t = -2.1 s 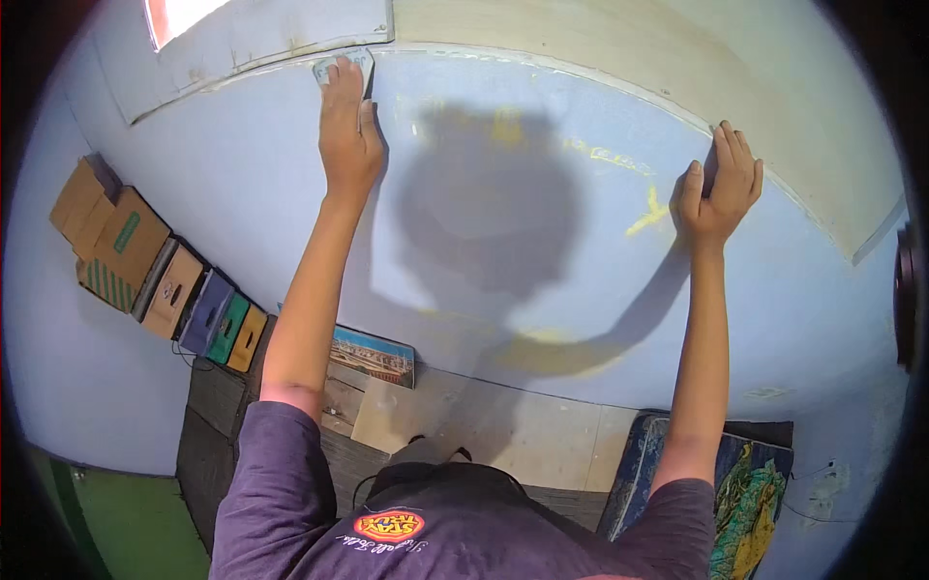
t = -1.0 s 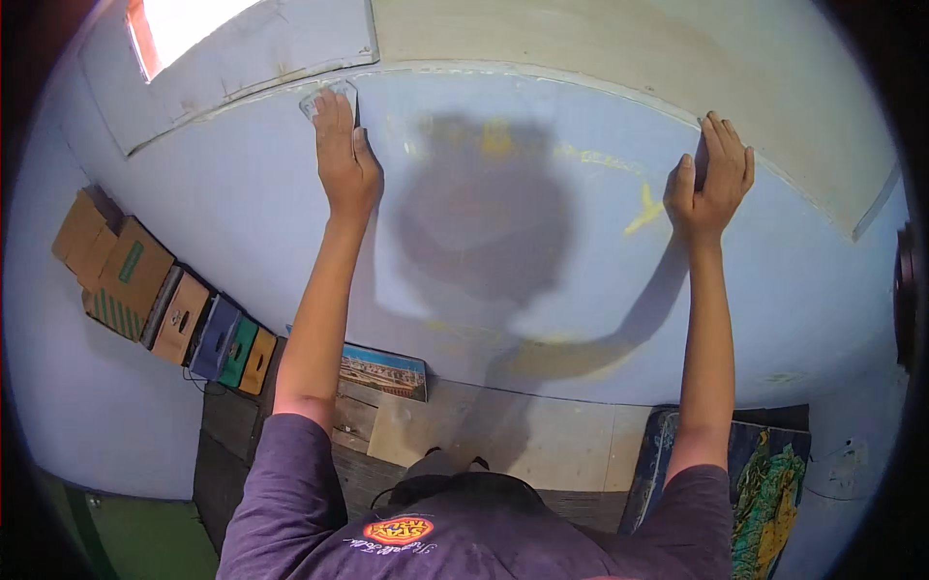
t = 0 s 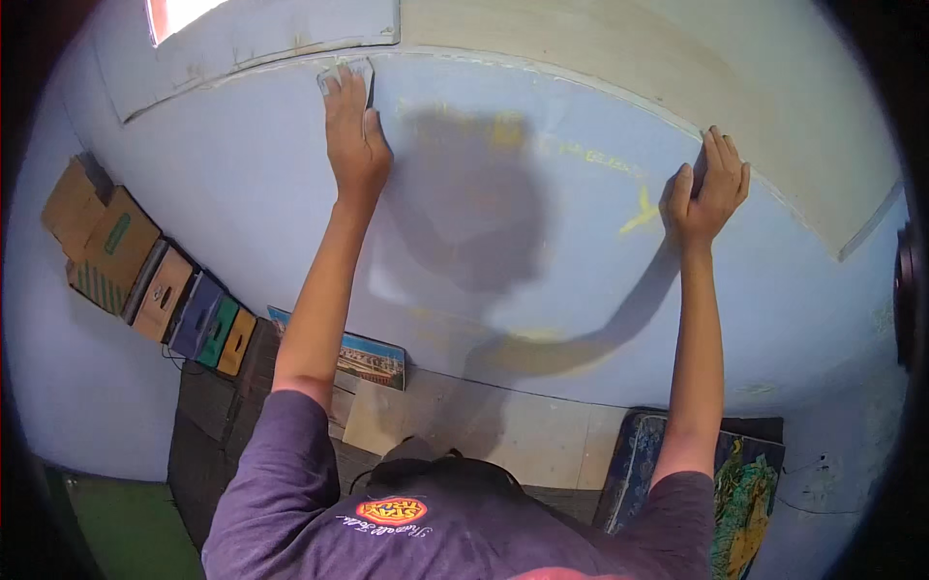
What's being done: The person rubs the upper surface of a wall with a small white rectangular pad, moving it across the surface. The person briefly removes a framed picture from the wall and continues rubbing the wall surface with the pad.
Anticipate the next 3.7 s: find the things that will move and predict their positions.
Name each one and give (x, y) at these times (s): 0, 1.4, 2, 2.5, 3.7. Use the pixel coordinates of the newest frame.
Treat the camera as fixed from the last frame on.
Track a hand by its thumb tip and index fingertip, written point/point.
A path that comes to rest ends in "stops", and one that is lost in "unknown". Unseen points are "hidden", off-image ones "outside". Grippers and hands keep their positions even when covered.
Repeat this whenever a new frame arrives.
small white rectangular sanding pad: (345, 81) (386, 155) (317, 105) (365, 176) (383, 223)
left hand: (369, 114)/(359, 79) (397, 177)/(395, 144) (345, 127)/(332, 89) (383, 194)/(380, 163) (388, 243)/(391, 215)

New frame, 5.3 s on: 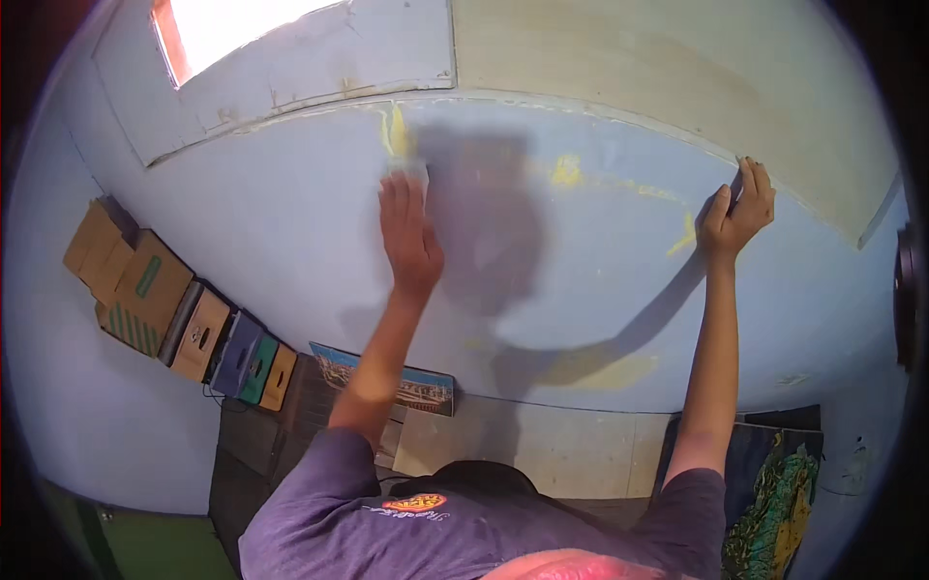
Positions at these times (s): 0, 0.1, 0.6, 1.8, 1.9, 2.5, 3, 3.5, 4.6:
small white rectangular sanding pad: (405, 184) (398, 121) (437, 229) (508, 430) (509, 435) (512, 391) (461, 216) (441, 190) (410, 158)
left hand: (424, 222)/(416, 188) (418, 162)/(410, 123) (445, 250)/(446, 219) (510, 411)/(488, 425) (507, 414)/(487, 426) (281, 537)/(231, 510) unknown
right hand: (729, 184)/(743, 157) (725, 181)/(740, 154) (724, 183)/(741, 155) (516, 422)/(508, 412) (512, 428)/(503, 419) (508, 390)/(507, 382) (479, 229)/(438, 200) (455, 192)/(422, 170) (423, 178)/(394, 138)

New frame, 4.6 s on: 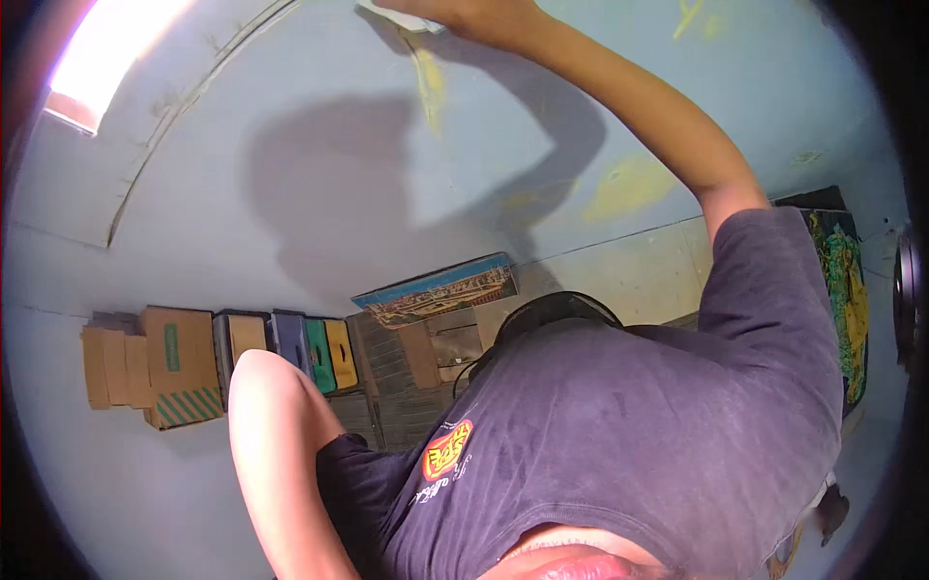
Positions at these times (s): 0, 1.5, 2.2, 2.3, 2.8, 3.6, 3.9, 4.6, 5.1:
small white rectangular sanding pad: (406, 12) (410, 12) outside (451, 9) (501, 105) (492, 77) outside (474, 86) (447, 2)
left hand: outside outside (274, 287)/(287, 264) (282, 269)/(302, 262) (309, 186)/(335, 187) (376, 43)/(358, 6) (372, 44)/(349, 9) stops
right hand: (426, 28)/outside (434, 25)/(394, 5) (470, 10)/outside (474, 19)/(427, 1) (519, 107)/(480, 94) (509, 94)/(469, 64) (481, 23)/outside (490, 102)/(450, 80) (458, 11)/(414, 2)

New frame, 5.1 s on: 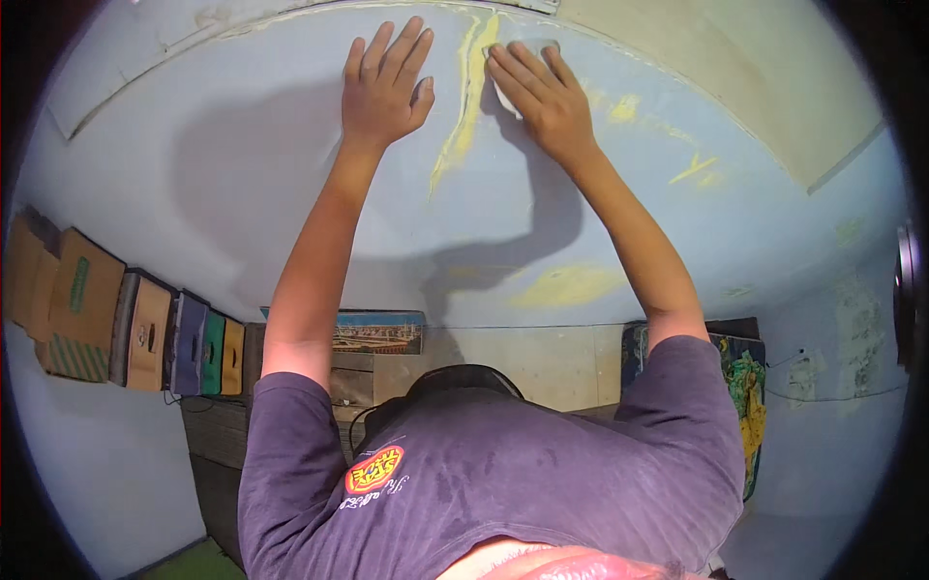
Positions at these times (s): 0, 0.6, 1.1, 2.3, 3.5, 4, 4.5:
small white rectangular sanding pad: (517, 78) (513, 73) (505, 167) (529, 49) (481, 176) (524, 44) (488, 158)
right hand: (519, 90)/(492, 63) (531, 90)/(492, 61) (524, 171)/(488, 160) (545, 69)/(502, 46) (508, 178)/(470, 162) (535, 84)/(499, 32) (516, 162)/(478, 148)

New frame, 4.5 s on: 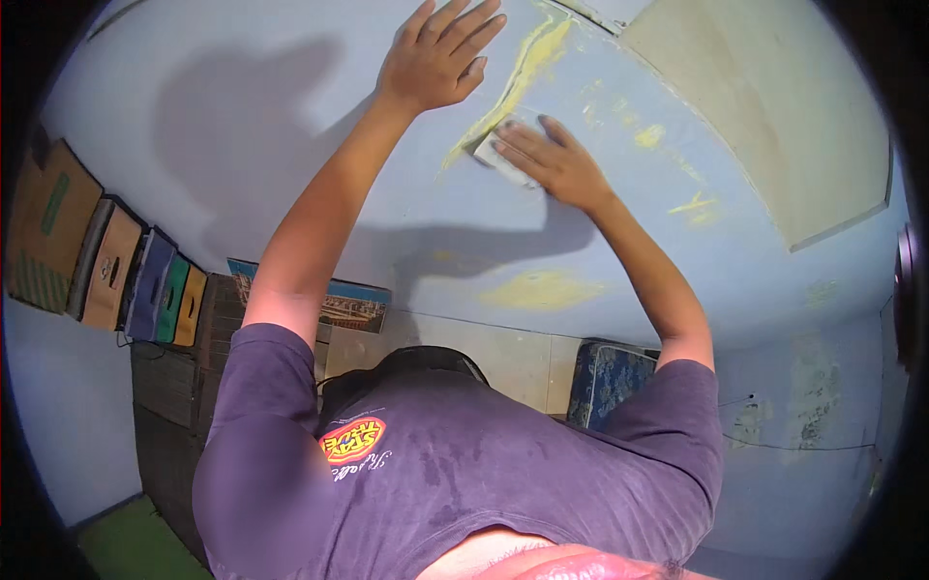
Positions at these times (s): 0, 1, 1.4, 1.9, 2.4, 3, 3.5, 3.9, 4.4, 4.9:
small white rectangular sanding pad: (509, 152) (542, 117) (527, 118) (567, 80) (493, 172) (525, 107) (477, 246) (495, 293) (474, 277) (530, 81)
left hand: (474, 60)/(497, 17) (474, 60)/(496, 17) (472, 61)/(495, 18) (470, 61)/(494, 18) (472, 62)/(495, 18) (474, 63)/(496, 20) (476, 74)/(494, 26) (470, 235)/(484, 234) (478, 277)/(476, 277) (518, 93)/(553, 64)
right hand: (535, 163)/(503, 140) (568, 129)/(539, 98) (559, 139)/(528, 100) (588, 113)/(556, 68) (520, 184)/(492, 158) (548, 126)/(521, 95) (478, 264)/(476, 242) (512, 300)/(503, 287) (523, 283)/(523, 271) (582, 235)/(615, 210)

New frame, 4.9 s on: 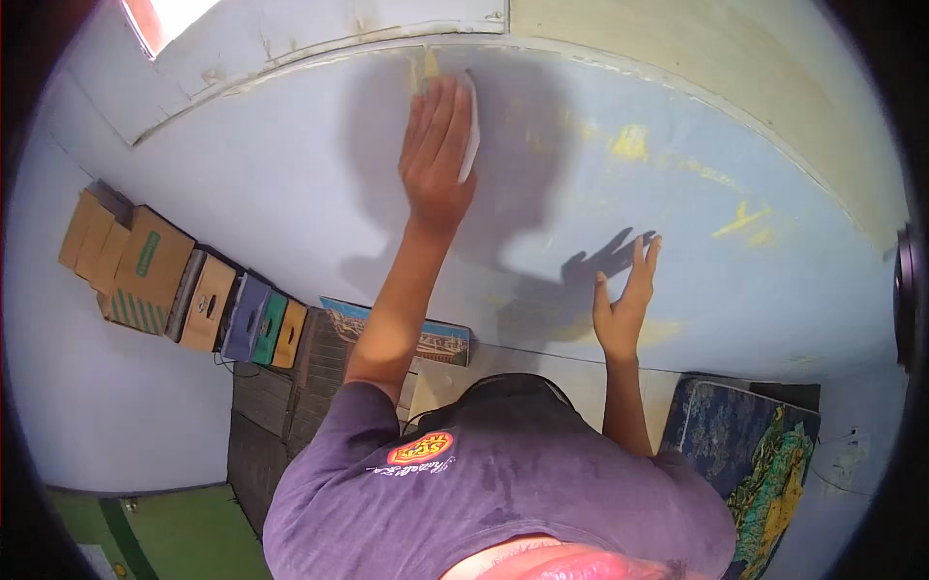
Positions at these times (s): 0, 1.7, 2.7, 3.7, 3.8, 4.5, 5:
small white rectangular sanding pad: (453, 123) (423, 82) (479, 193) (470, 197) (464, 175) (474, 198) (472, 101)
left hand: (453, 139)/(463, 95) (426, 120)/(430, 78) (480, 206)/(483, 172) (471, 220)/(470, 188) (468, 203)/(463, 168) (473, 217)/(467, 186) (477, 137)/(463, 100)

